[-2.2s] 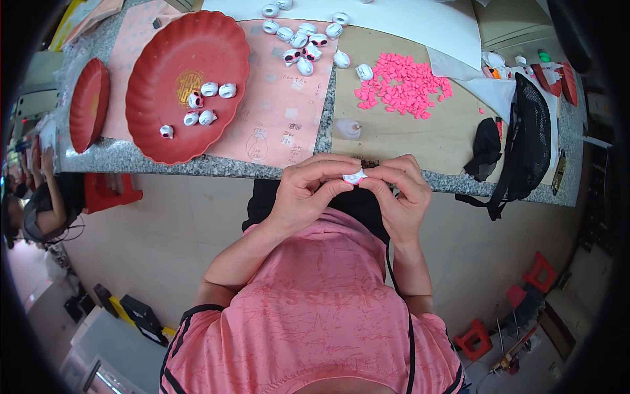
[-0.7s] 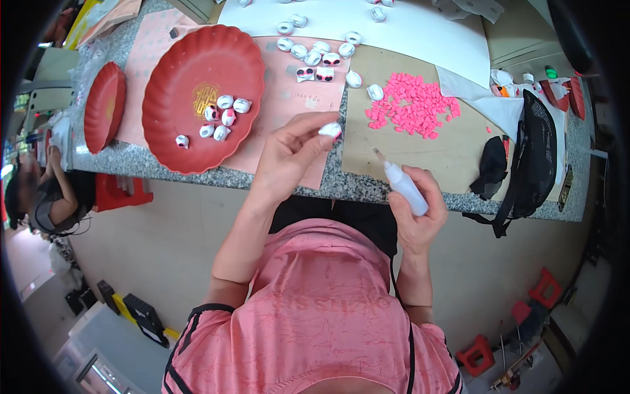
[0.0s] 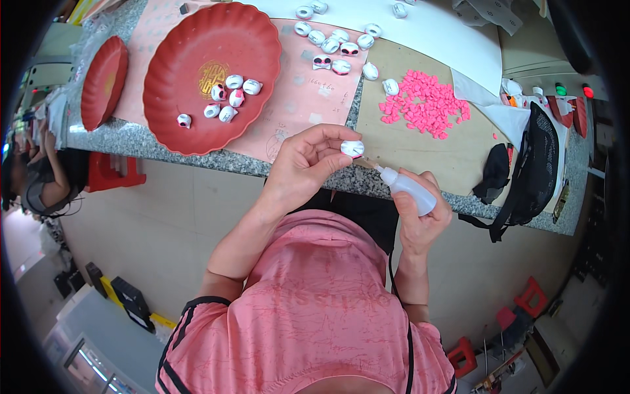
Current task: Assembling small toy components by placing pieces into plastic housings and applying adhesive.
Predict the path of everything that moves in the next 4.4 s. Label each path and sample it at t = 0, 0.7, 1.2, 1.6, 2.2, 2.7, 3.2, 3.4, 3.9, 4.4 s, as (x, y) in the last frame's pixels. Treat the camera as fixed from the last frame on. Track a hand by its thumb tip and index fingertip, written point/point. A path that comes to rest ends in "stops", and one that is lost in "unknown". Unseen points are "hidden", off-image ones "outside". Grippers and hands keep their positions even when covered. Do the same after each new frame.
translucent glue bottle: (409, 191) (420, 175) (376, 137) (376, 137) (376, 137) (376, 137) (376, 137) (376, 137) (376, 139) (417, 166)
white toy head: (347, 144) (347, 145) (338, 160) (344, 164) (365, 175) (370, 182) (364, 184) (356, 180) (304, 136) (251, 94)
white toy head: (322, 62) (322, 62) (322, 62) (322, 62) (322, 62) (322, 62) (322, 62) (322, 62) (322, 62) (318, 80)
small pink plastic piece: hidden hidden hidden (404, 130) (378, 173) (376, 184) (369, 186) hidden hidden hidden
right hand: (397, 190)/(407, 169) (403, 178)/(418, 155) (397, 150)/(409, 136) (412, 135)/(415, 127) (386, 182)/(392, 176) (383, 185)/(389, 174) unknown

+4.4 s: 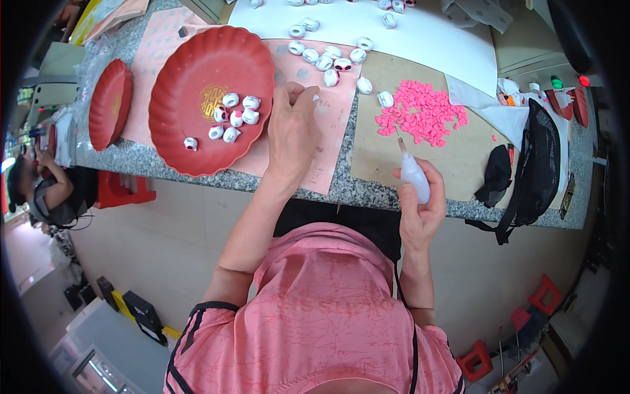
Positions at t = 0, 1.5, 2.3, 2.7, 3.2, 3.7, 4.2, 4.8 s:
translucent glue bottle: (413, 177) hidden (405, 205) (411, 183) (375, 152) stops
white toy head: (314, 98) (345, 170) (347, 171) (342, 172) (339, 180) (352, 179) (364, 194) (360, 196)
small pink plastic piece: hidden hidden hidden hidden hidden (415, 155) (368, 197) (366, 200)
left hand: (308, 111)/(314, 89) (346, 180)/(345, 156) (345, 180)/(346, 157) (341, 181)/(342, 159) (337, 189)/(340, 166) (349, 189)/(352, 168) (357, 203)/(361, 184) (358, 204)/(362, 189)

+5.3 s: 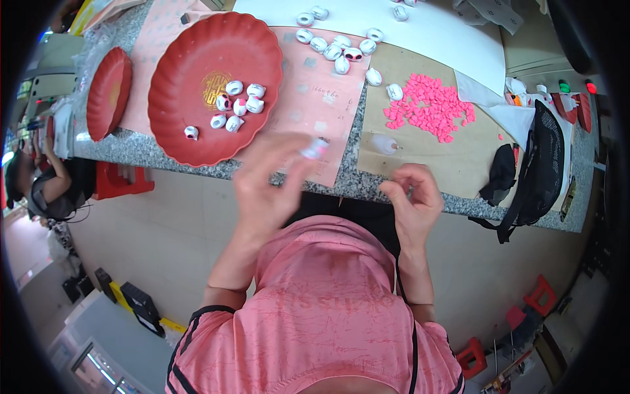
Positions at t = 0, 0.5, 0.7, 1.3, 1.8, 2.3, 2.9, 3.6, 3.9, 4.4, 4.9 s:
translucent glue bottle: (383, 145) (403, 166) (423, 189) (414, 196) (417, 195) (416, 194) (382, 147) stops
white toy head: (315, 149) (256, 86) stops
white toy head: (342, 65) (342, 70) (350, 129) (354, 161) (352, 158) (349, 159) (347, 165) (361, 174) (366, 179) (369, 183) (368, 185)
small pink plastic piece: hidden hidden hidden hidden hidden hidden hidden (440, 151) (382, 179) (379, 180) (375, 189)
left hand: (311, 159)/(309, 144) (344, 86)/(336, 63) (349, 138)/(352, 117) (353, 170)/(357, 148) (351, 168)/(356, 146) (350, 168)/(353, 145) (346, 176)/(351, 153) (359, 185)/(365, 160) (367, 191)/(369, 165) (364, 190)/(371, 172) (364, 196)/(372, 174)
right hand: (380, 185)/(389, 175) (388, 173)/(403, 154) (407, 191)/(421, 171) (396, 197)/(412, 176) (401, 196)/(414, 176) (400, 197)/(414, 176) (384, 156)/(393, 142) (444, 160)/(445, 154) (392, 186)/(394, 177) (387, 191)/(390, 176) (386, 186)/(389, 179)

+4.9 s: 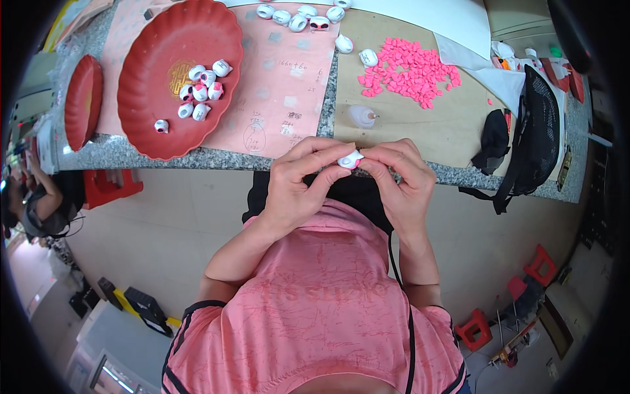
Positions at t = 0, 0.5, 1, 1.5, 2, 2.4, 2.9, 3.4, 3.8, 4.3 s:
translucent glue bottle: (361, 116) (361, 116) (361, 116) (424, 146) (415, 171) (411, 170) (412, 170) (414, 168) (387, 121) (369, 116)
white toy head: (350, 160) (344, 162) (241, 117) (145, 84) stops
white toy head: (368, 57) (368, 57) (368, 57) (369, 62) (339, 126) (342, 131) (339, 130) (337, 128) (333, 138) (344, 145)
left hand: (346, 171)/(353, 146) (339, 167)/(346, 149) (247, 94)/(237, 69) (376, 72)/(367, 55) (336, 139)/(340, 111) (338, 144)/(344, 117) (335, 143)/(341, 116) (335, 140)/(339, 113) (328, 150)/(332, 125) (335, 156)/(340, 130)
right hand: (369, 159)/(372, 151) (356, 161)/(361, 155) (373, 135)/(388, 121) (410, 151)/(426, 129) (397, 175)/(411, 151) (393, 173)/(406, 152) (395, 171)/(407, 152) (393, 169)/(407, 149) (375, 126)/(389, 107) (438, 110)/(440, 105)

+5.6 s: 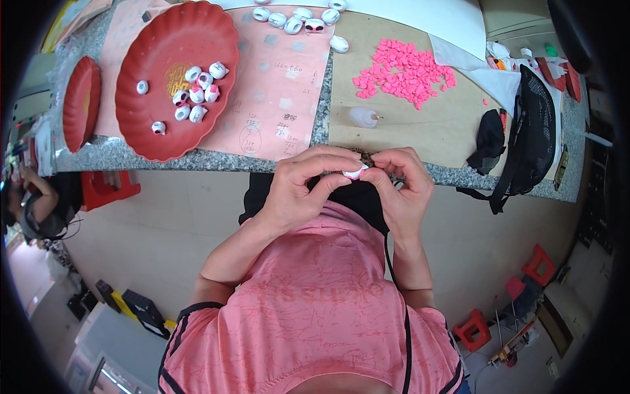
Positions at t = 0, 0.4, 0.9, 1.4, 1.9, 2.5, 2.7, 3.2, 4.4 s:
translucent glue bottle: (363, 117) (363, 117) (365, 118) (411, 162) (398, 166) (401, 168) (403, 166) (397, 149) (360, 115)
white toy head: (354, 172) (339, 170) (173, 38) stops
white toy head: (340, 44) (340, 44) (340, 44) (331, 109) (332, 128) (331, 127) (333, 129) (322, 128) (318, 143)
small pink plastic piece: (362, 173) (346, 171) hidden hidden hidden hidden hidden hidden hidden
left hand: (344, 177)/(356, 167) (331, 177)/(339, 166) (342, 63)/(336, 37) (325, 118)/(331, 96) (326, 136)/(334, 112) (329, 134)/(335, 110) (330, 136)/(337, 112) (320, 140)/(327, 112) (317, 155)/(319, 131)
right hand: (365, 169)/(378, 160) (350, 169)/(365, 157) (359, 124)/(375, 109) (389, 164)/(406, 139) (375, 171)/(395, 145) (380, 170)/(397, 146) (380, 169)/(397, 147) (380, 151)/(398, 129) (360, 126)/(372, 105)

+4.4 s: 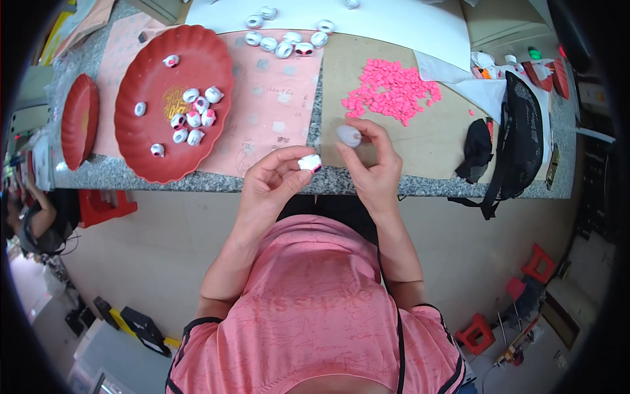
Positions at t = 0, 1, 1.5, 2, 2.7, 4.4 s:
white toy head: (310, 164) (341, 175) (343, 179) (340, 187) (269, 142) (184, 93)
white toy head: (304, 48) (304, 48) (304, 48) (304, 48) (304, 48) (315, 154)
small pink plastic piece: hidden (355, 171) (351, 180) (345, 189) (276, 144) hidden
left hand: (310, 175)/(311, 151) (341, 183)/(341, 162) (338, 188)/(341, 168) (334, 191)/(343, 175) (267, 154)/(261, 134) (305, 156)/(318, 137)
right hand: (350, 145)/(361, 124) (364, 176)/(368, 169) (355, 187)/(362, 172) (348, 188)/(356, 181) (348, 176)/(363, 160) unknown

